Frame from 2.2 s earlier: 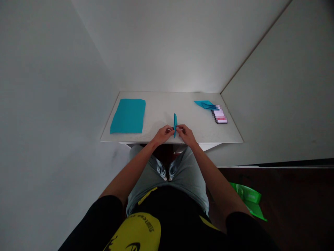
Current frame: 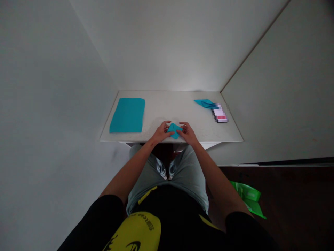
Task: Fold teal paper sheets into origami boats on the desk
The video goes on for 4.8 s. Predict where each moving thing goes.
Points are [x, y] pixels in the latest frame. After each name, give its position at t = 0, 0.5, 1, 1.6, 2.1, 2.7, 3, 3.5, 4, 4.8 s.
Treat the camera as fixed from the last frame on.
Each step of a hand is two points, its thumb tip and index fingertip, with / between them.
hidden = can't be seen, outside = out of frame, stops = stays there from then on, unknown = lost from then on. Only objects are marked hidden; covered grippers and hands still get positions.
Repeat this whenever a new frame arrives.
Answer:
teal folded paper boat: [175, 130] [174, 129] [174, 124] [175, 127] [174, 126] [168, 125] [168, 121] [208, 107] [205, 109] [205, 109]
teal paper sheet: [128, 115] [128, 115] [128, 115] [128, 115] [128, 115] [128, 115] [128, 115] [128, 115] [129, 114] [168, 127]
left hand: [175, 132]/[172, 125] [171, 124]/[170, 127] [160, 121]/[160, 124] [172, 129]/[170, 127] [166, 122]/[165, 126] [157, 118]/[155, 125] [153, 118]/[155, 120] [158, 119]/[158, 121] [144, 131]/[137, 121] [162, 139]/[168, 138]
right hand: [177, 131]/[179, 125] [178, 125]/[178, 129] [186, 122]/[188, 125] [178, 128]/[182, 133] [182, 124]/[182, 135] [178, 129]/[178, 125] [178, 129]/[176, 131] [213, 116]/[213, 109] [188, 127]/[187, 123] [179, 136]/[175, 127]

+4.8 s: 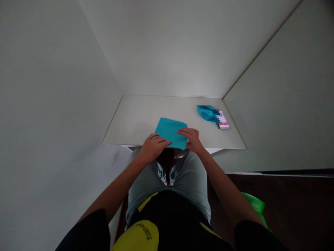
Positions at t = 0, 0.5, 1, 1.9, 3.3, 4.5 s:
teal paper sheet: [171, 132] [177, 124] [175, 137] stops
left hand: [165, 144]/[171, 143] [166, 124]/[163, 121] [159, 128]/[159, 129] [175, 138]/[175, 128] [168, 136]/[160, 124] [166, 133]/[160, 123]
right hand: [181, 142]/[178, 133] [188, 121]/[186, 119] [189, 129]/[187, 129] [172, 132]/[170, 124] [179, 135]/[184, 128] [189, 129]/[196, 119]

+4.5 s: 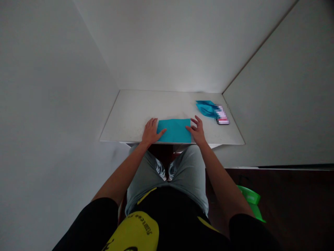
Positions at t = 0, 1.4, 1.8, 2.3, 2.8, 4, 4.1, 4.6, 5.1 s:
teal paper sheet: [174, 130] [174, 123] [174, 126] [175, 133] [173, 132] [174, 133] [174, 133] [174, 135] [170, 135]
left hand: [165, 129]/[158, 119] [170, 128]/[164, 120] [168, 128]/[164, 122] [170, 134]/[174, 129] [169, 143]/[170, 132] [170, 144]/[171, 131] [168, 144]/[167, 130] [162, 133]/[162, 133] [158, 131]/[158, 125]
right hand: [188, 125]/[195, 114] [177, 133]/[176, 126] [172, 140]/[172, 132] [177, 136]/[176, 130] [174, 142]/[178, 130] [176, 143]/[177, 131] [179, 144]/[181, 131] [186, 134]/[185, 134] [183, 133]/[182, 127]

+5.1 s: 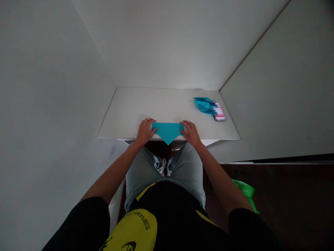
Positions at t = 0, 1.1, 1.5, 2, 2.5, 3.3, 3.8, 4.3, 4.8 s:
left hand: [156, 128]/[156, 122] [158, 134]/[157, 126] [158, 132]/[157, 125] [158, 132]/[158, 124] [156, 140]/[163, 133] [161, 140]/[165, 133] [160, 130]/[158, 129] [161, 135]/[160, 132] [163, 134]/[165, 131]
right hand: [181, 130]/[180, 124] [180, 130]/[180, 121] [180, 128]/[179, 124] [180, 128]/[180, 125] [169, 144]/[166, 132] [177, 143]/[178, 131] [181, 129]/[182, 129] [179, 138]/[180, 133] [180, 135]/[181, 130]

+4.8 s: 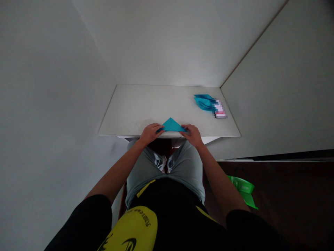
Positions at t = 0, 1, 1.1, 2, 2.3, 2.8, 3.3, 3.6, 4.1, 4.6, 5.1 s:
left hand: [164, 131]/[165, 128] [162, 122]/[165, 116] [161, 121]/[163, 116] [166, 124]/[165, 124] [166, 123]/[165, 121] [168, 127]/[168, 124] [169, 125]/[168, 122] [168, 122]/[165, 122] [171, 125]/[169, 120] [172, 127]/[171, 124] [176, 139]/[175, 128]
right hand: [180, 131]/[181, 127] [173, 124]/[173, 115] [173, 126]/[171, 117] [181, 124]/[181, 125] [180, 124]/[179, 120] [180, 125]/[179, 121] [183, 123]/[182, 121] [179, 125]/[180, 124] [180, 121]/[178, 122] stops

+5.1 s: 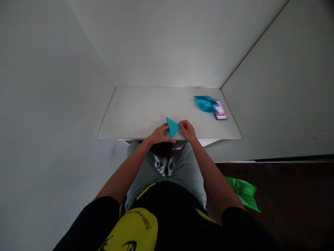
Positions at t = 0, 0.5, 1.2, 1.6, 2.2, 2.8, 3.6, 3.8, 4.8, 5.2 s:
left hand: [175, 142]/[175, 130] [175, 143]/[174, 130] [172, 127]/[169, 126] [171, 125]/[169, 125] [170, 125]/[170, 126] [172, 126]/[171, 129] [160, 117]/[159, 121] [164, 120]/[160, 121] [164, 119]/[163, 127] [159, 118]/[161, 125]
right hand: [178, 123]/[179, 124] [177, 124]/[177, 126] [174, 131]/[175, 131] [174, 132]/[173, 128] [176, 127]/[176, 130] [175, 127]/[176, 129] [188, 119]/[188, 122] [189, 119]/[189, 122] [187, 120]/[182, 125] [181, 127]/[181, 125]

